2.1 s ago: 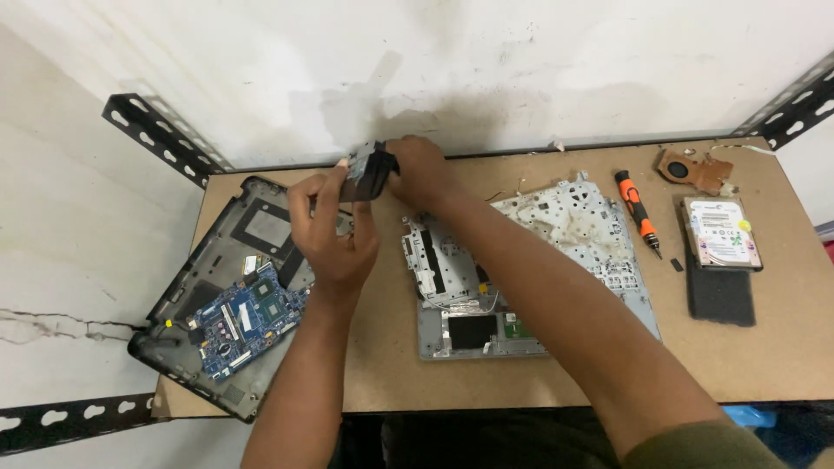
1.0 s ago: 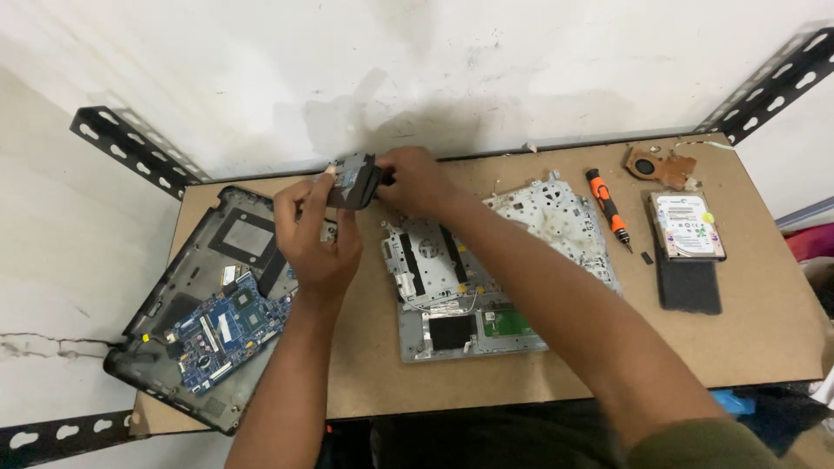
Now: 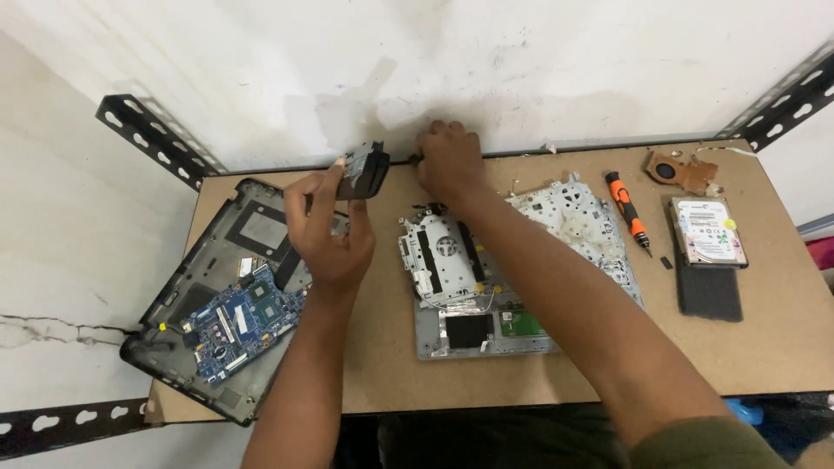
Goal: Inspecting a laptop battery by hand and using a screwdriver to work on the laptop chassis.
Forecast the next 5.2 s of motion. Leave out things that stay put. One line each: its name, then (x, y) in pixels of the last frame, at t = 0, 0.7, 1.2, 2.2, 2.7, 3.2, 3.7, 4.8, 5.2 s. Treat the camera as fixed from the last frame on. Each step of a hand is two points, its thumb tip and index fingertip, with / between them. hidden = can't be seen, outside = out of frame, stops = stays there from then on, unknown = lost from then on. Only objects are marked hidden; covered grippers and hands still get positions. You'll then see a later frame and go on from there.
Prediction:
black laptop battery: (362, 171) (346, 166) (377, 167) (384, 181) (369, 186) (372, 184) (379, 184) stops
black cloth: (409, 160) (373, 158) (428, 162) (607, 205) (602, 211) (585, 215) (540, 223) stops
orange and black screwdriver: (628, 210) (628, 210) (628, 210) (628, 210) (628, 210) hidden hidden (604, 240) (594, 249)
left hand: (350, 187)/(344, 168) (333, 180)/(327, 161) (360, 182)/(357, 158) (388, 179)/(403, 174) (382, 201)/(390, 185) (373, 200)/(388, 188) (418, 209)/(435, 195) (534, 281)/(534, 271) (537, 286)/(537, 269)
right hand: (429, 158)/(426, 155) (384, 158)/(383, 161) (431, 168)/(428, 165) (601, 206)/(602, 192) (602, 216)/(600, 203) (588, 219)/(583, 206) (554, 202)/(558, 178) (606, 238)/(593, 201) (594, 249)/(589, 213)

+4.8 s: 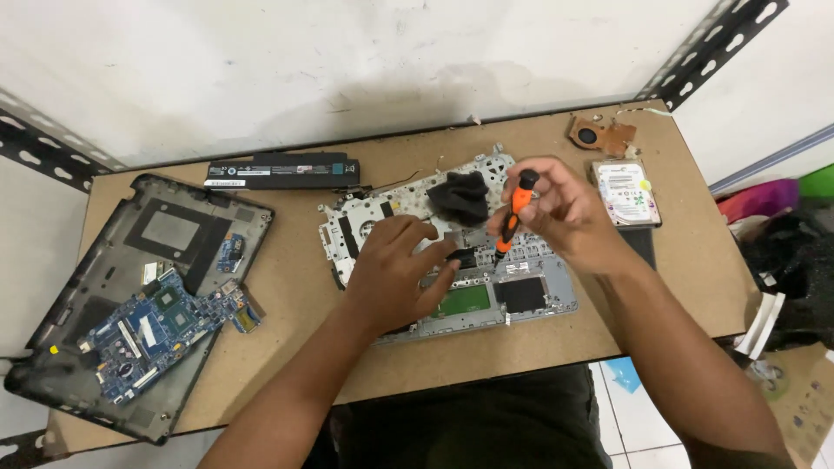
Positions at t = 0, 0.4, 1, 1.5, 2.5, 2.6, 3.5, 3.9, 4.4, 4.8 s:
orange and black screwdriver: (515, 212) (506, 223) (502, 233) (505, 233) (496, 254) (498, 253) (502, 246) (500, 247) (495, 247) (490, 257)
left hand: (453, 260)/(453, 249) (459, 264)/(458, 247) (457, 263)/(456, 249) (456, 262)/(456, 250) (461, 263)/(463, 242) (461, 263)/(461, 242) (506, 268)/(508, 251) (499, 265)/(504, 262) (496, 265)/(503, 256) (507, 267)/(486, 259)
right hand: (518, 210)/(503, 173) (506, 223)/(501, 186) (499, 241)/(492, 210) (503, 239)/(496, 207) (492, 264)/(482, 237) (496, 258)/(489, 236) (500, 242)/(494, 235) (502, 240)/(497, 240) (495, 242)/(491, 243) (491, 248)/(487, 252)

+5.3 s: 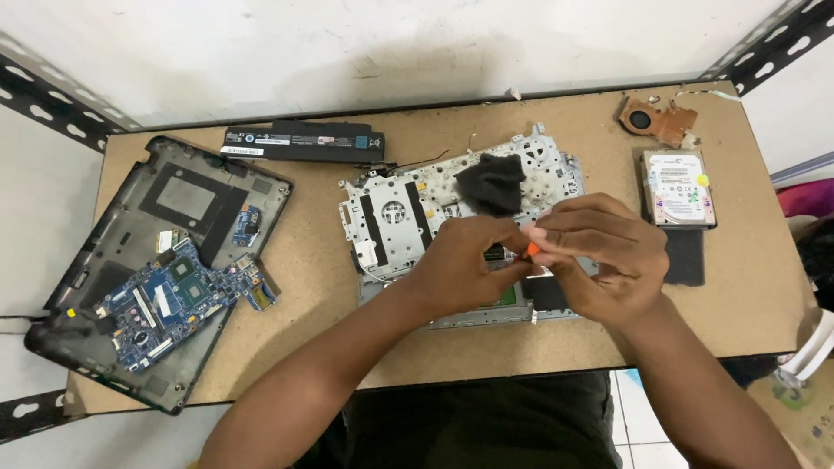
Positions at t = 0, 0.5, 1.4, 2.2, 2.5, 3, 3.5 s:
left hand: (531, 269)/(530, 251) (545, 271)/(534, 240) (532, 266)/(553, 255) (547, 269)/(553, 228) (542, 263)/(549, 237) (544, 268)/(538, 233) (545, 279)/(557, 242)
right hand: (531, 246)/(532, 246) (529, 250)/(529, 251) (531, 259)/(534, 257) (544, 253)/(542, 244) (546, 252)/(545, 243) (554, 251)/(551, 243) (548, 260)/(548, 252)

